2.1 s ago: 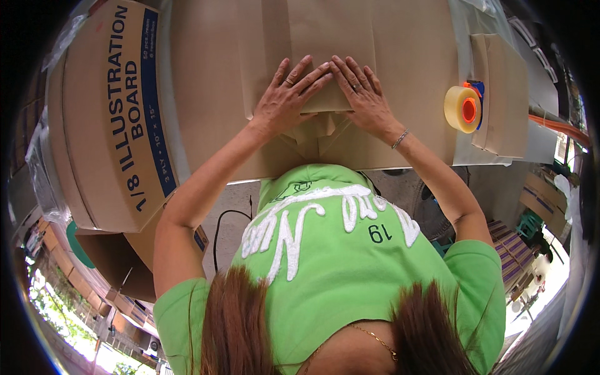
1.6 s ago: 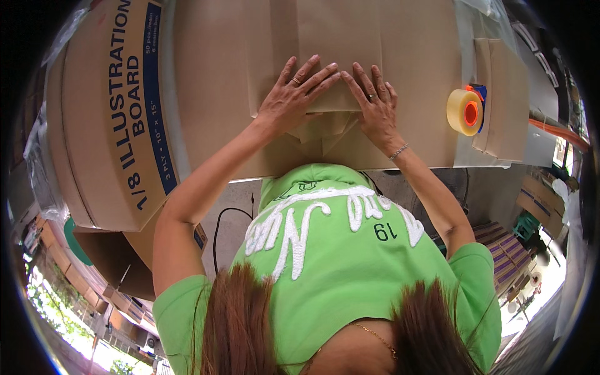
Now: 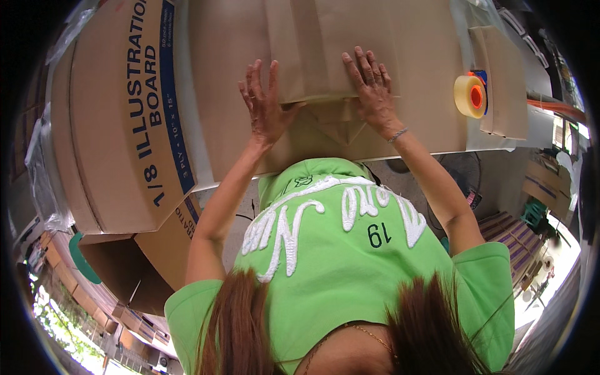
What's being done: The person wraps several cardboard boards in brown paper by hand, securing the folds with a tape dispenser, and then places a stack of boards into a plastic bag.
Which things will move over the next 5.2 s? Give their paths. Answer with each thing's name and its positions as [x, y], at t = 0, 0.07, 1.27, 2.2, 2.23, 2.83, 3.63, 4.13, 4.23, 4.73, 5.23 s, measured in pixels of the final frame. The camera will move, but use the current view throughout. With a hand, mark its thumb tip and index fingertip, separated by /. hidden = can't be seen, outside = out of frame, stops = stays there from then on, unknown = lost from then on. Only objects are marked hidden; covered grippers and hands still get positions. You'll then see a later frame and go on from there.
brown paper-wrapped stack of boards: [328, 39] [327, 38] [329, 42] [329, 31] [330, 29] [334, 24] [324, 23] [320, 24] [320, 25] [326, 54] [336, 54]
left hand: [309, 106]/[284, 61] [314, 105]/[300, 58] [315, 137]/[334, 113] [324, 117]/[323, 115] [325, 117]/[325, 115] [331, 101]/[333, 99] [332, 107]/[332, 103] [333, 109]/[334, 105] [333, 114]/[334, 109] [337, 144]/[339, 140] [342, 141]/[339, 136]
right hand: [354, 95]/[345, 56] [354, 95]/[346, 56] [349, 94]/[337, 52] [338, 88]/[337, 50] [338, 89]/[337, 49] unknown

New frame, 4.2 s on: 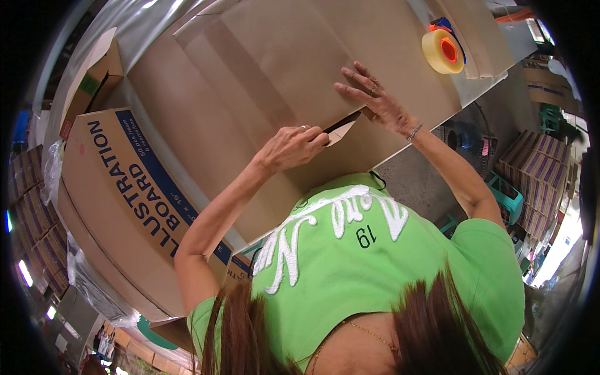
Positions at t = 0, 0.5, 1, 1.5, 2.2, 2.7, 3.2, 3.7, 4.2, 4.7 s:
brown paper-wrapped stack of boards: [266, 66] [287, 90] [296, 88] [294, 86] [293, 89] [292, 92] [294, 93] [293, 89] stops
left hand: [321, 145]/[319, 141] [337, 170]/[337, 167] [340, 166]/[335, 163] [340, 163]/[337, 158] [299, 172]/[307, 158] [307, 167]/[307, 160] [342, 158]/[333, 147] [337, 154]/[332, 149] stops
right hand: [369, 104]/[338, 87] [379, 124]/[362, 115] [387, 128]/[384, 104] [353, 154]/[344, 145] [351, 147]/[346, 144] [351, 146]/[345, 143] [356, 142]/[341, 137] [375, 129]/[366, 106] [373, 122]/[368, 107] [374, 123]/[369, 108]

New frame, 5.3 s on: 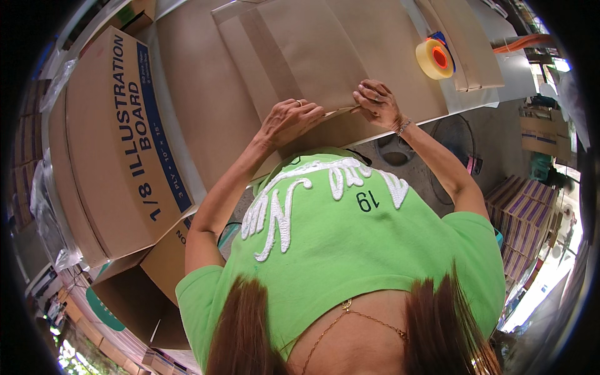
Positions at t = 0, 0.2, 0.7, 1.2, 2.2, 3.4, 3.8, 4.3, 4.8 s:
left hand: [321, 120]/[317, 114] [320, 120]/[317, 114] [320, 121]/[317, 115] [319, 118]/[316, 112] [309, 112]/[304, 106] [313, 101]/[312, 92] [309, 112]/[307, 90] [297, 131]/[299, 109] [291, 127]/[308, 110]
right hand: [356, 109]/[353, 94] [361, 111]/[355, 88] [346, 115]/[338, 96] [338, 110]/[340, 103] [326, 104]/[337, 98] [331, 102]/[336, 95] [322, 101]/[325, 95] stops

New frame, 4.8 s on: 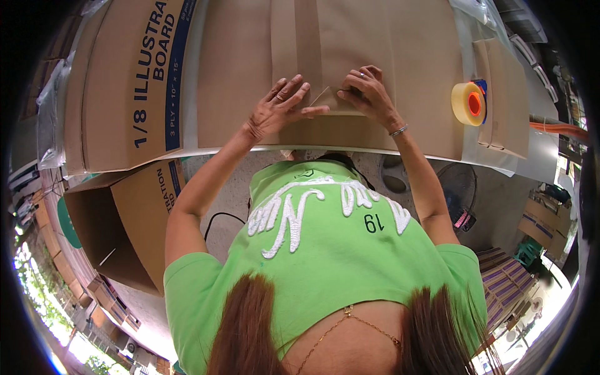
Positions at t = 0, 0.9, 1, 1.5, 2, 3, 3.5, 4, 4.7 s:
brown paper-wrapped stack of boards: [332, 47] [330, 48] [331, 50] [335, 58] [333, 56] [323, 47] [325, 42] [323, 44] [316, 41]
blue and orange tape dispenser with tape roll: [470, 102] [470, 102] [470, 102] [464, 98] [455, 94] [397, 75] [357, 95] [355, 95] [348, 94]
left hand: [302, 109]/[324, 99] [337, 127]/[337, 95] [338, 125]/[338, 93] [333, 121]/[334, 90] [330, 121]/[333, 89] [322, 124]/[339, 90] [335, 119]/[337, 93] [332, 118]/[339, 95] [298, 82]/[317, 80]
right hand: [341, 93]/[348, 88] [341, 77]/[342, 70] [357, 74]/[358, 66] [472, 93]/[486, 90] [460, 101]/[462, 89] [406, 73]/[400, 27] [377, 106]/[358, 96] [377, 107]/[355, 98] [370, 107]/[345, 97]

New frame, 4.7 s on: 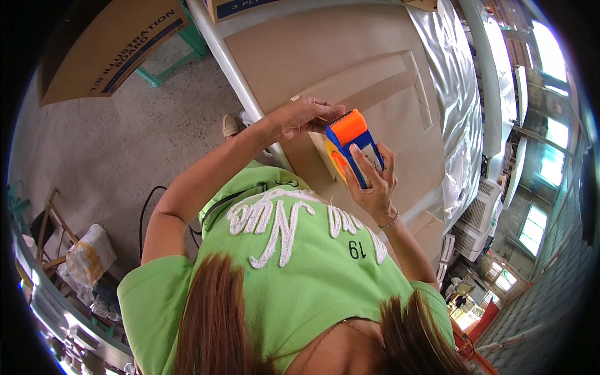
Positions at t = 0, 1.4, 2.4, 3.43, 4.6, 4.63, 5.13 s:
brown paper-wrapped stack of boards: [370, 103] [370, 103] [370, 103] [373, 110] [369, 116] [369, 116] [367, 123]
blue and orange tape dispenser with tape roll: [352, 148] [348, 133] [348, 137] [355, 153] [376, 194] [378, 197] [379, 213]
left hand: [345, 105]/[346, 118] [324, 91]/[327, 91] [311, 85]/[311, 83] [322, 122]/[297, 105] [331, 134]/[307, 116] stops
right hand: [350, 170]/[353, 148] [340, 154]/[346, 123] [340, 127]/[340, 109] [332, 113]/[331, 101] [361, 165]/[361, 146] [362, 168]/[361, 149] [374, 204]/[374, 184]

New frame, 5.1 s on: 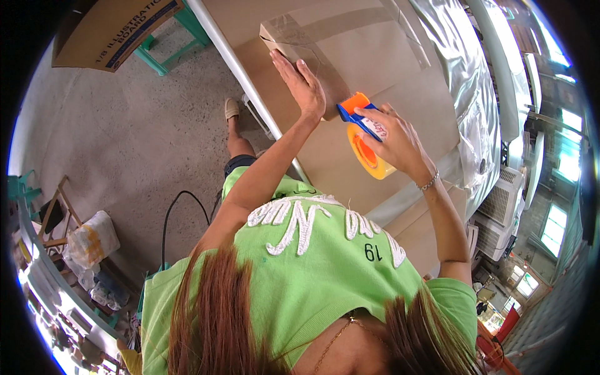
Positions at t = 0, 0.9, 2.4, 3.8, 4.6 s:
blue and orange tape dispenser with tape roll: [367, 136] [372, 143] [321, 33] [401, 156] [400, 153]
left hand: [301, 60]/[275, 50] [302, 60]/[273, 53] [298, 61]/[275, 53] [340, 125]/[355, 107] [276, 36]/[285, 19]
right hand: [364, 136]/[361, 113] [365, 135]/[360, 117] [326, 45]/[331, 17] [416, 170]/[417, 165] [342, 119]/[344, 115]

